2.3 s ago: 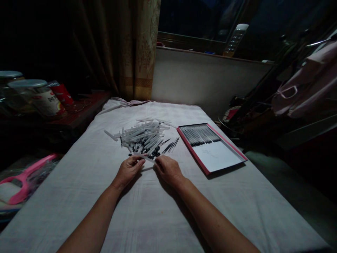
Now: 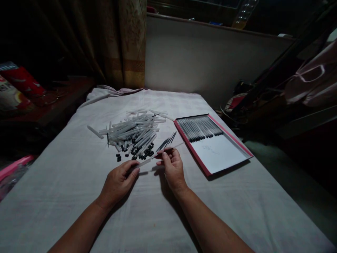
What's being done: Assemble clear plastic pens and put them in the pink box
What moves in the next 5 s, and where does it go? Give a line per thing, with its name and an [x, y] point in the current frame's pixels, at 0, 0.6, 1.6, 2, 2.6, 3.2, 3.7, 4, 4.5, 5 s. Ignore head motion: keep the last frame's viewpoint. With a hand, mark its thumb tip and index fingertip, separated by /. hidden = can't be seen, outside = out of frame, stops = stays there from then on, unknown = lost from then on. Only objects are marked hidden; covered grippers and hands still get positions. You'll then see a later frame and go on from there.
clear plastic pen barrel: [140, 164] [130, 161] [133, 160] [139, 164] [141, 165] stops
small black pen tip: hidden hidden [147, 154] [154, 162] [152, 163] stops
left hand: [138, 170]/[139, 165] [130, 166]/[134, 163] [130, 165]/[134, 157] [134, 169]/[138, 161] [135, 170]/[139, 163] stops
right hand: [161, 151]/[164, 150] [153, 163]/[150, 157] [147, 159]/[145, 157] [153, 165]/[154, 162] [152, 165]/[151, 163] [154, 164]/[152, 171] [153, 165]/[150, 166] [153, 166]/[150, 166] [153, 167]/[150, 163] [153, 166]/[151, 166]

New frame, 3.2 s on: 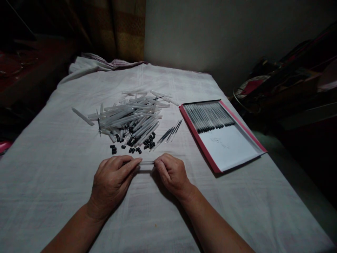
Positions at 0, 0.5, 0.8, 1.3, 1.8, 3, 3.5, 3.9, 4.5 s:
clear plastic pen barrel: [143, 162] [142, 161] [142, 161] [142, 161] [142, 161] [139, 157] [152, 145] [147, 154] [145, 155]
small clear pen cap: hidden hidden hidden hidden hidden hidden [115, 134] [122, 150] [124, 155]
left hand: [136, 168]/[141, 160] [136, 167]/[140, 159] [135, 166]/[139, 159] [135, 166]/[139, 159] [135, 166]/[139, 159] [119, 141]/[118, 138] [118, 137]/[117, 135] [123, 158]/[124, 152] [122, 160]/[125, 153]
right hand: [156, 161]/[154, 168] [155, 162]/[152, 162] [155, 163]/[152, 162] [155, 164]/[152, 158] [155, 163]/[152, 162] [157, 160]/[153, 159] [164, 153]/[160, 148] [168, 156]/[162, 153] [165, 157]/[160, 155]

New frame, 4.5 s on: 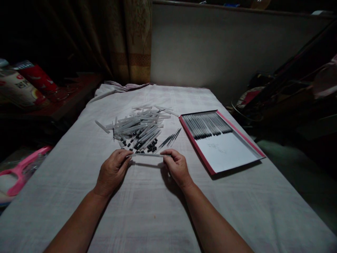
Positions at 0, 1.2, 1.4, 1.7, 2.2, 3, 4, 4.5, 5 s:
clear plastic pen barrel: [148, 155] [146, 156] [146, 156] [147, 156] [147, 157] [144, 160] [205, 124] [203, 125] [200, 123]
left hand: [129, 158]/[133, 154] [126, 153]/[124, 153] [126, 153]/[125, 153] [129, 155]/[126, 153] [131, 155]/[131, 154] [134, 158]/[133, 158] [131, 152]/[132, 148] stops
right hand: [164, 157]/[160, 155] [162, 157]/[159, 156] [161, 158]/[158, 156] [160, 158]/[157, 156] [160, 159]/[157, 157] [155, 163]/[149, 166] [209, 124]/[208, 126] [206, 125]/[206, 128] [200, 120]/[198, 123]

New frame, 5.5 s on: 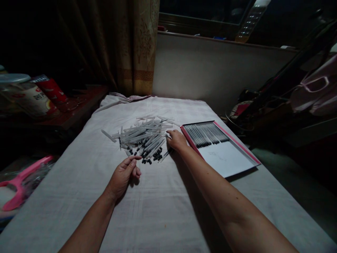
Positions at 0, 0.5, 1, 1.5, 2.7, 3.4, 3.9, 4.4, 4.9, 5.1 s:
clear plastic pen barrel: [167, 134] [169, 142] [156, 169] [151, 167] [151, 167] [148, 162] [149, 164] [152, 167] [154, 168] [154, 169]
thin ink refill: hidden hidden hidden [176, 146] [173, 159] hidden hidden hidden hidden hidden
small black pen tip: hidden hidden hidden hidden hidden [159, 153] [165, 158] [165, 162] [163, 165] [163, 166]
left hand: [138, 160]/[141, 158] [141, 162]/[142, 159] [152, 173]/[154, 170] [150, 172]/[151, 168] [150, 171]/[152, 166] [146, 168]/[148, 162] [147, 170]/[149, 163] [150, 173]/[152, 166] stops
right hand: [167, 138]/[166, 133] [173, 143]/[170, 144] [163, 163]/[160, 163] [179, 150]/[177, 151] [185, 152]/[187, 147] [157, 159]/[155, 159] [164, 159]/[163, 156] [166, 163]/[165, 162] [163, 166]/[162, 163] [163, 167]/[162, 165]

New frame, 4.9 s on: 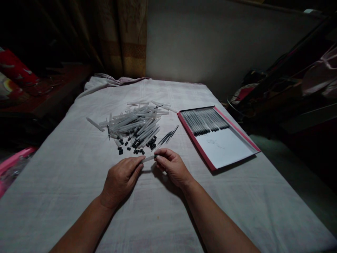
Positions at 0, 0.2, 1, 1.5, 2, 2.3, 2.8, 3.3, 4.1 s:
right hand: [154, 158]/[154, 154] [154, 158]/[154, 156] [156, 158]/[158, 168] [156, 159]/[156, 165] [156, 161]/[154, 161] [157, 160]/[155, 164] [157, 162]/[155, 161] [157, 162]/[155, 162] [156, 160]/[155, 165]

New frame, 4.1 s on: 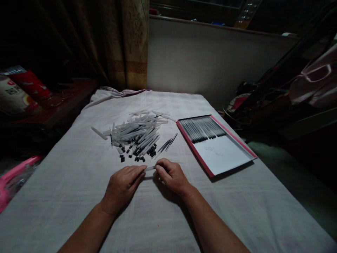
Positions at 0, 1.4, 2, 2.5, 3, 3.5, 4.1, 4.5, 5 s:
clear plastic pen barrel: [147, 169] [151, 164] [155, 161] [155, 161] [152, 162] [150, 166] [149, 167] [149, 167] [169, 143]
small clear pen cap: hidden hidden [114, 148] [133, 164] [135, 166] [136, 170] [136, 171] [136, 171] hidden
left hand: [144, 175]/[147, 168] [122, 148]/[115, 153] [115, 152]/[115, 152] [133, 168]/[131, 163] [135, 171]/[135, 167] [136, 173]/[137, 170] [137, 174]/[137, 173] [136, 174]/[136, 173] [131, 166]/[131, 158]
right hand: [157, 167]/[156, 172] [165, 158]/[165, 159] [169, 154]/[168, 155] [170, 152]/[170, 154] [167, 154]/[168, 155] [161, 161]/[163, 161] [161, 157]/[164, 165] [160, 159]/[162, 167] [179, 147]/[178, 149]

